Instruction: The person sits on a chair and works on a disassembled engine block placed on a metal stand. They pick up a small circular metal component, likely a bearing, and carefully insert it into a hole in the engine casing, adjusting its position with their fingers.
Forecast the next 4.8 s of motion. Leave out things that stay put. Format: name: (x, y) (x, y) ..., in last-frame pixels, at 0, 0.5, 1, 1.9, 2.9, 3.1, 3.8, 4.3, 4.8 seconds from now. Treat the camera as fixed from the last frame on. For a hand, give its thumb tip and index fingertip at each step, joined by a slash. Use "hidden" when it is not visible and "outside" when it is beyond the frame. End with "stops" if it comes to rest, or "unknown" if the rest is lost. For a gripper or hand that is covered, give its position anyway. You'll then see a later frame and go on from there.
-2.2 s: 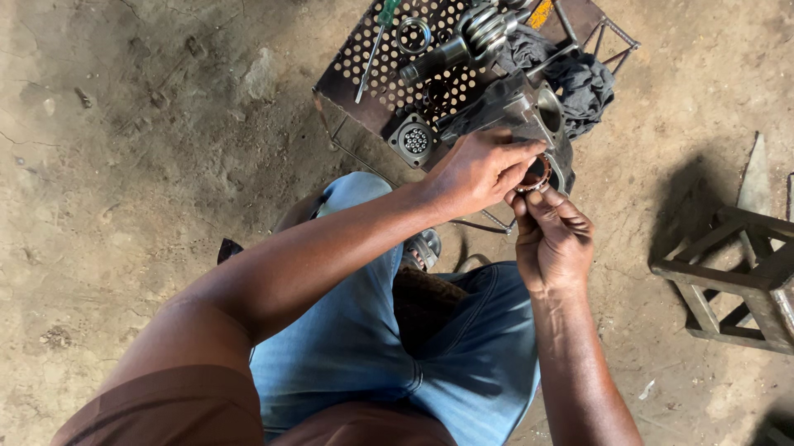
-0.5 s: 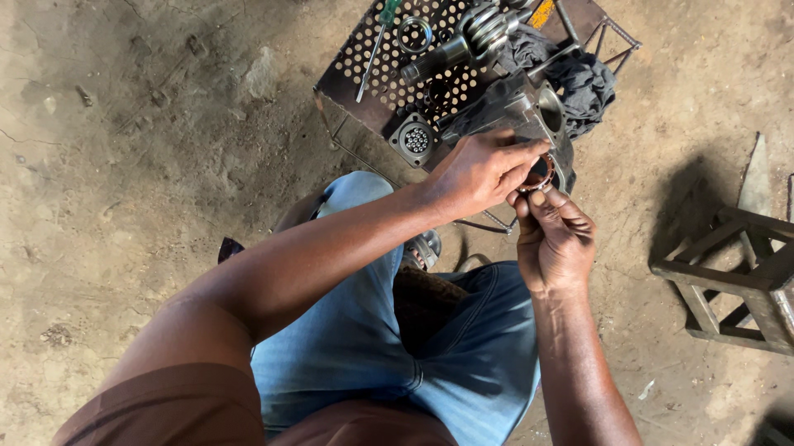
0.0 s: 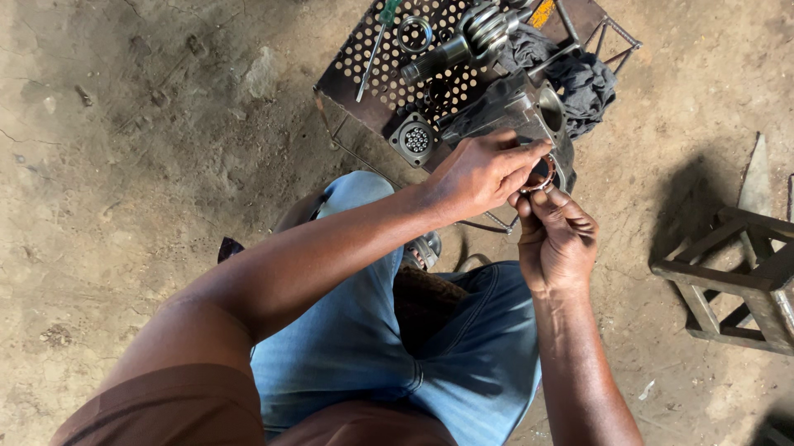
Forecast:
left hand: (529, 169)/(550, 142) (531, 168)/(551, 140) (527, 158)/(526, 152) (536, 197)/(557, 141) stops
right hand: (544, 198)/(542, 189) (545, 199)/(539, 187) (543, 194)/(538, 185) (555, 197)/(556, 187) (553, 197)/(555, 186) (553, 196)/(556, 185) (554, 197)/(557, 186) (563, 195)/(557, 185) (553, 196)/(555, 175)

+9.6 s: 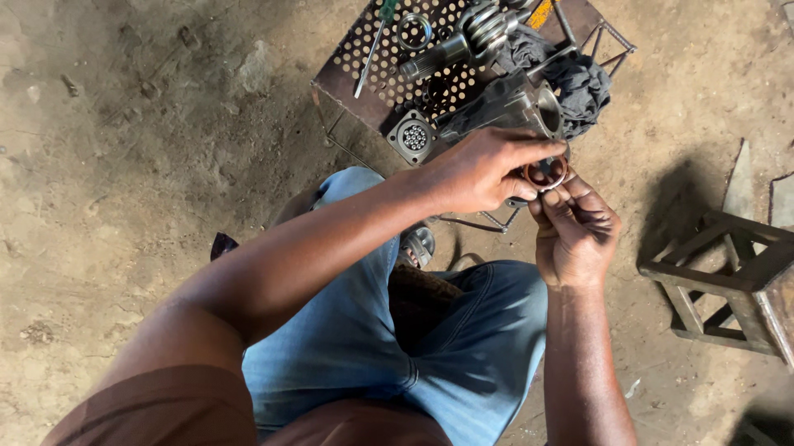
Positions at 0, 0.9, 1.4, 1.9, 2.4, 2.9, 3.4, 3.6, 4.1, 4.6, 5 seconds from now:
copper-colored ball bearing cage ring: (546, 171) (536, 177) (540, 174) (541, 172) (542, 172) (541, 173) (541, 173) (539, 173) (539, 176) (537, 163) (504, 60)
left hand: (532, 197)/(566, 146) (524, 202)/(567, 160) (526, 204)/(568, 149) (523, 195)/(570, 150) (525, 193)/(569, 149) (525, 194)/(569, 150) (525, 194)/(569, 152) (524, 194)/(567, 153) (523, 194)/(566, 154) (528, 183)/(561, 140) (506, 95)/(513, 24)
right hand: (554, 195)/(557, 174) (562, 195)/(559, 185) (560, 195)/(561, 181) (556, 197)/(556, 176) (553, 195)/(556, 175) (552, 196)/(555, 176) (555, 196)/(557, 180) (552, 195)/(553, 178) (551, 195)/(552, 177) (547, 195)/(535, 183) (464, 256)/(457, 252)

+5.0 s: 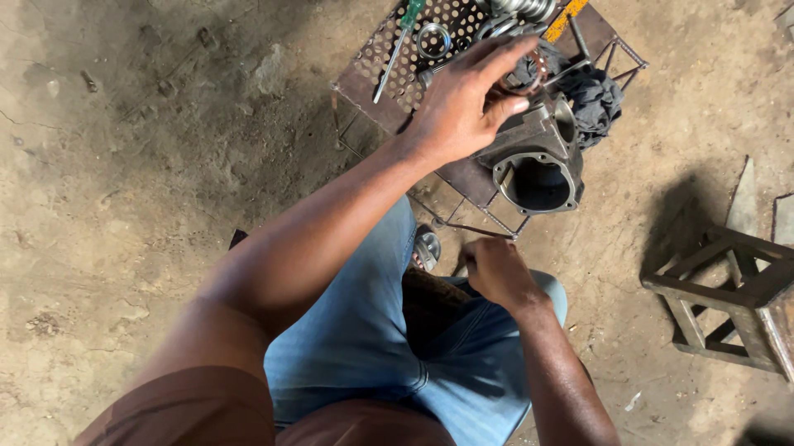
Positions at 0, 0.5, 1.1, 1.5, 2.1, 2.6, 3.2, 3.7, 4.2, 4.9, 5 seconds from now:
copper-colored ball bearing cage ring: (522, 72) (505, 67) (499, 76) (507, 85) (518, 197) (517, 199) (505, 199) (511, 191) (518, 189) stops
left hand: (522, 106)/(533, 37) (511, 96)/(513, 30) (514, 102)/(499, 50) (506, 119)/(518, 48) (516, 225)/(552, 160) (478, 208)/(477, 180) (496, 194)/(500, 167) (514, 221)/(531, 166) (518, 215)/(542, 166) (522, 218)/(553, 169) (523, 220)/(554, 170)
right hand: (471, 261)/(463, 257) (472, 248)/(469, 241) (474, 248)/(472, 239) (485, 226)/(476, 220) (540, 203)/(535, 201) (530, 206)/(524, 207) (528, 219)/(522, 201) (528, 209)/(524, 193) stops

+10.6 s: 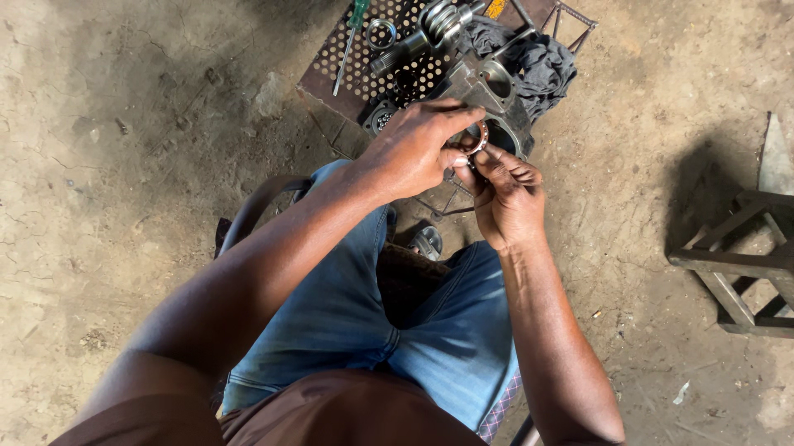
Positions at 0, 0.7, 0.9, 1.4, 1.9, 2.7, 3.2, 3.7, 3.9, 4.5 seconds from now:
left hand: (461, 159)/(480, 113) (463, 160)/(483, 113) (464, 159)/(484, 112) (464, 159)/(484, 113) (465, 160)/(485, 114) (464, 159)/(484, 114) (465, 157)/(489, 114) (467, 162)/(493, 108) (476, 169)/(482, 106) (473, 157)/(478, 105)

